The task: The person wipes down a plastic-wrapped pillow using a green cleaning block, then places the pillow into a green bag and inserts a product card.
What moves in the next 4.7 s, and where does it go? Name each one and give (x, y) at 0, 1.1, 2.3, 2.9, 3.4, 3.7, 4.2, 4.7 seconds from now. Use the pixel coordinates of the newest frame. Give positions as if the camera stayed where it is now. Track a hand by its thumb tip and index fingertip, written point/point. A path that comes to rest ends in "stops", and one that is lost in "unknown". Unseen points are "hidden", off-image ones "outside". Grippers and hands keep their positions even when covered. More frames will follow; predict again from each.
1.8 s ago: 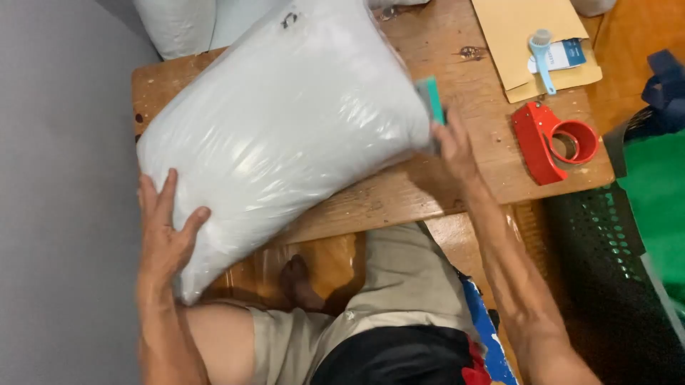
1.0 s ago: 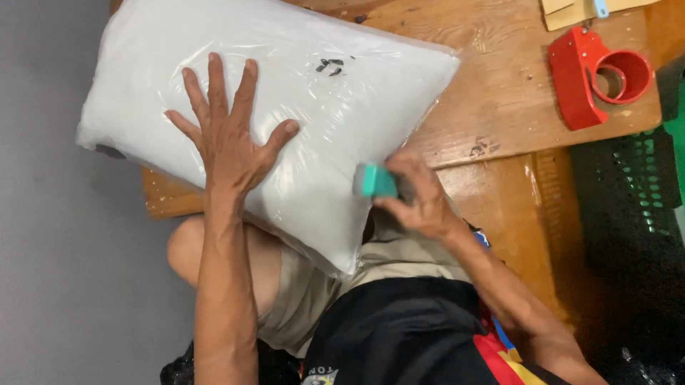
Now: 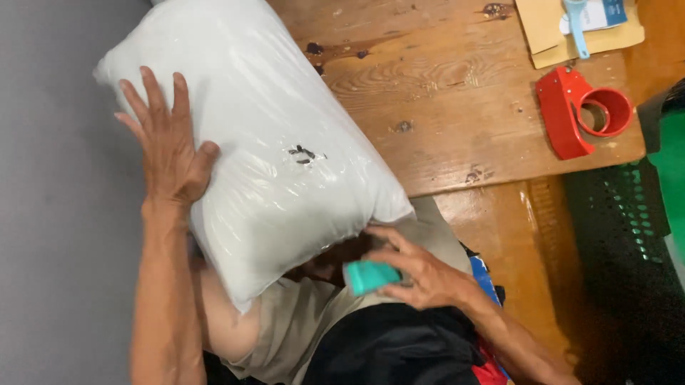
plastic-wrapped white pillow: (255, 150) (280, 145) (342, 104) (322, 118) (300, 117) (283, 112) (283, 124) (293, 120)
green cleaning brush block: (375, 276) outside (268, 132) (436, 145) (419, 77) (334, 236) (340, 144) (336, 52)
left hand: (214, 149)/(174, 75) (242, 145)/(214, 77) (178, 121)/(233, 108) (255, 203)/(244, 180) (228, 225)/(232, 213) (235, 211)/(275, 187) (245, 225)/(279, 199) (260, 239)/(288, 199)
right hand: (378, 289)/(366, 261) outside (281, 157)/(268, 116) (428, 162)/(437, 143) (408, 98)/(427, 62) (341, 260)/(337, 223) (345, 169)/(345, 129) (338, 74)/(347, 29)

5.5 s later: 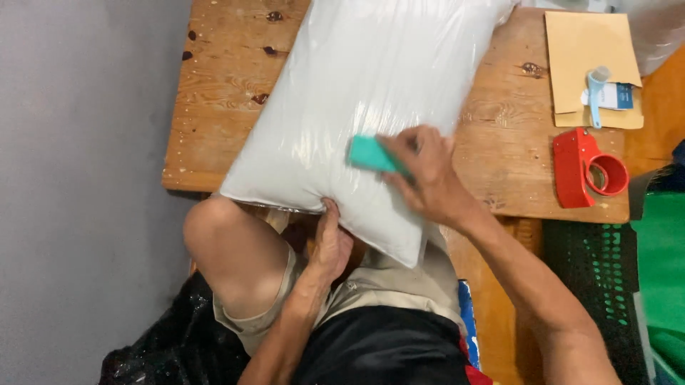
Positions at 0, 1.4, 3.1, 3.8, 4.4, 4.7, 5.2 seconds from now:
plastic-wrapped white pillow: (369, 102) (369, 94) (369, 100) (357, 100) (356, 102) (363, 105) (382, 88)
green cleaning brush block: (378, 154) (321, 191) (247, 124) (302, 37) (345, 204) (476, 266) (269, 138)
left hand: (327, 193)/(347, 184) (270, 195)/(320, 165) (321, 186)/(316, 177) (319, 188)/(304, 166) (225, 203)/(268, 146) (257, 170)/(280, 144) (296, 186)/(290, 198)
right hand: (383, 177)/(381, 140) (330, 210)/(308, 178) (259, 135)/(240, 113) (310, 48)/(319, 33) (364, 202)/(344, 199) (492, 264)/(468, 254) (296, 152)/(285, 122)

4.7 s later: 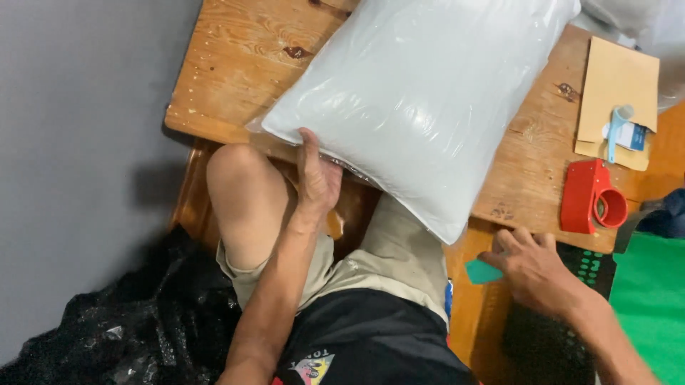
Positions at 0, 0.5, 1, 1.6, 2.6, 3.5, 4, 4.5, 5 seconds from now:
plastic-wrapped white pillow: (428, 86) (441, 71) (434, 71) (426, 90) (463, 57) (414, 103) (432, 98) (443, 99) (443, 98)
green cleaning brush block: (487, 269) (328, 99) (380, 192) (465, 206) (627, 166) (561, 27) (368, 185) (548, 47) (602, 62)
left hand: (299, 131)/(321, 107) (326, 156)/(315, 167) (328, 128)/(329, 124) (347, 118)/(312, 111) (406, 252)/(407, 213) (327, 179)/(344, 179) (292, 177)/(350, 157) (394, 169)/(393, 152) (394, 176)/(385, 175)
right hand: (503, 271)/(481, 257) (352, 121)/(351, 85) (392, 194)/(381, 184) (473, 209)/(468, 190) (605, 174)/(646, 166) (551, 47)/(577, 7) (374, 200)/(377, 167) (543, 67)/(560, 38) (572, 75)/(602, 47)

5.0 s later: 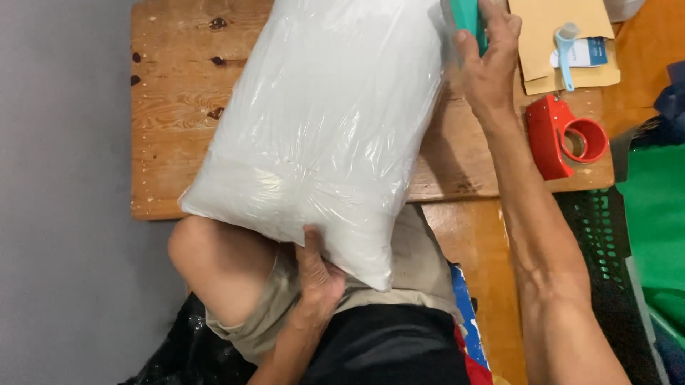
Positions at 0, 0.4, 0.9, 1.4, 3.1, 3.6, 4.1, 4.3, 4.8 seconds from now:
plastic-wrapped white pillow: (326, 118) (336, 114) (331, 112) (338, 105) (347, 114) (354, 113) (369, 112) (374, 103) (381, 103)
green cleaning brush block: (466, 21) (410, 155) (391, 229) (412, 140) hidden outside outside (278, 144) (285, 93)
left hand: (303, 209)/(309, 205) (311, 199)/(316, 199) (304, 188)/(317, 189) (324, 191)/(333, 186) (357, 216)/(308, 199) (373, 222)/(318, 203) (389, 226)/(338, 209) (390, 226)/(341, 208) (393, 225)/(353, 212)
right hand: (445, 45)/(459, 8) (414, 174)/(415, 141) (392, 233)/(391, 198) (413, 163)/(416, 130) unknown

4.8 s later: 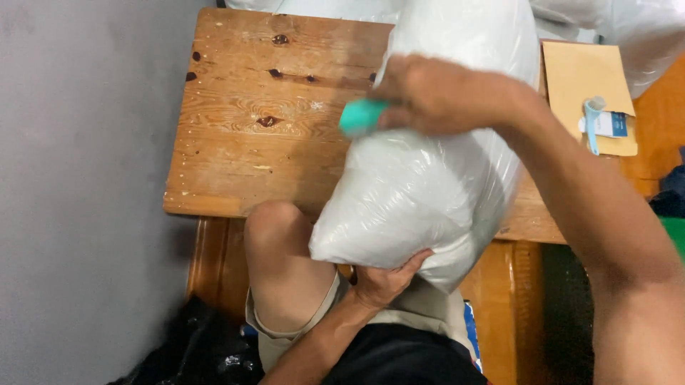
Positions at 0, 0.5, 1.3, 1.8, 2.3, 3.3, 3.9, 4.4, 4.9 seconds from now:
plastic-wrapped white pillow: (439, 139) (409, 134) (422, 99) (413, 97) (417, 99) (412, 98) (438, 81) stops
green cleaning brush block: (366, 117) (477, 212) (382, 165) (508, 131) (522, 150) (514, 177) (514, 168) (516, 175) (496, 195)
left hand: (432, 253)/(396, 236) (304, 221)/(315, 232) (371, 188)/(329, 154) (370, 199)/(336, 166) (368, 201)/(334, 168) (370, 205)/(328, 169) (449, 188)/(457, 140) (444, 187)/(445, 139) (444, 187)/(446, 138)
right hand: (374, 120)/(386, 107) (478, 226)/(493, 200) (382, 182)/(396, 150) (499, 140)/(519, 131) (514, 160)/(524, 155) (492, 188)/(522, 171) (508, 178)/(528, 155) (522, 183)/(518, 162) (487, 207)/(516, 191)

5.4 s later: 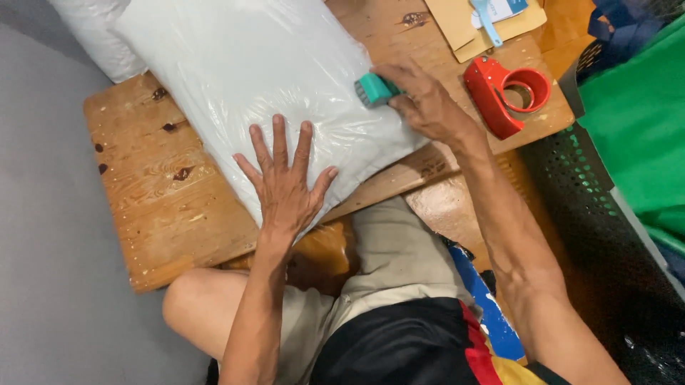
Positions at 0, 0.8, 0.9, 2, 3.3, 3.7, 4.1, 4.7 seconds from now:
plastic-wrapped white pillow: (268, 80) (273, 78) (273, 77) (265, 82) (263, 82) (266, 86) (272, 90) (274, 111)
green cleaning brush block: (379, 89) (331, 167) (328, 167) (337, 175) (336, 175) (336, 178) (332, 174) (341, 128)
left hand: (335, 167)/(306, 123) (337, 183)/(301, 125) (334, 170)/(300, 125) (340, 176)/(304, 129) (341, 176)/(303, 128) (342, 177)/(303, 130) (341, 178)/(302, 130) (248, 198)/(216, 194)
right hand: (397, 97)/(378, 71) (334, 184)/(347, 157) (328, 184)/(339, 157) (410, 102)/(416, 87) (430, 203)/(436, 193) (423, 208)/(421, 211) (338, 219)/(350, 198) (331, 144)/(343, 125)

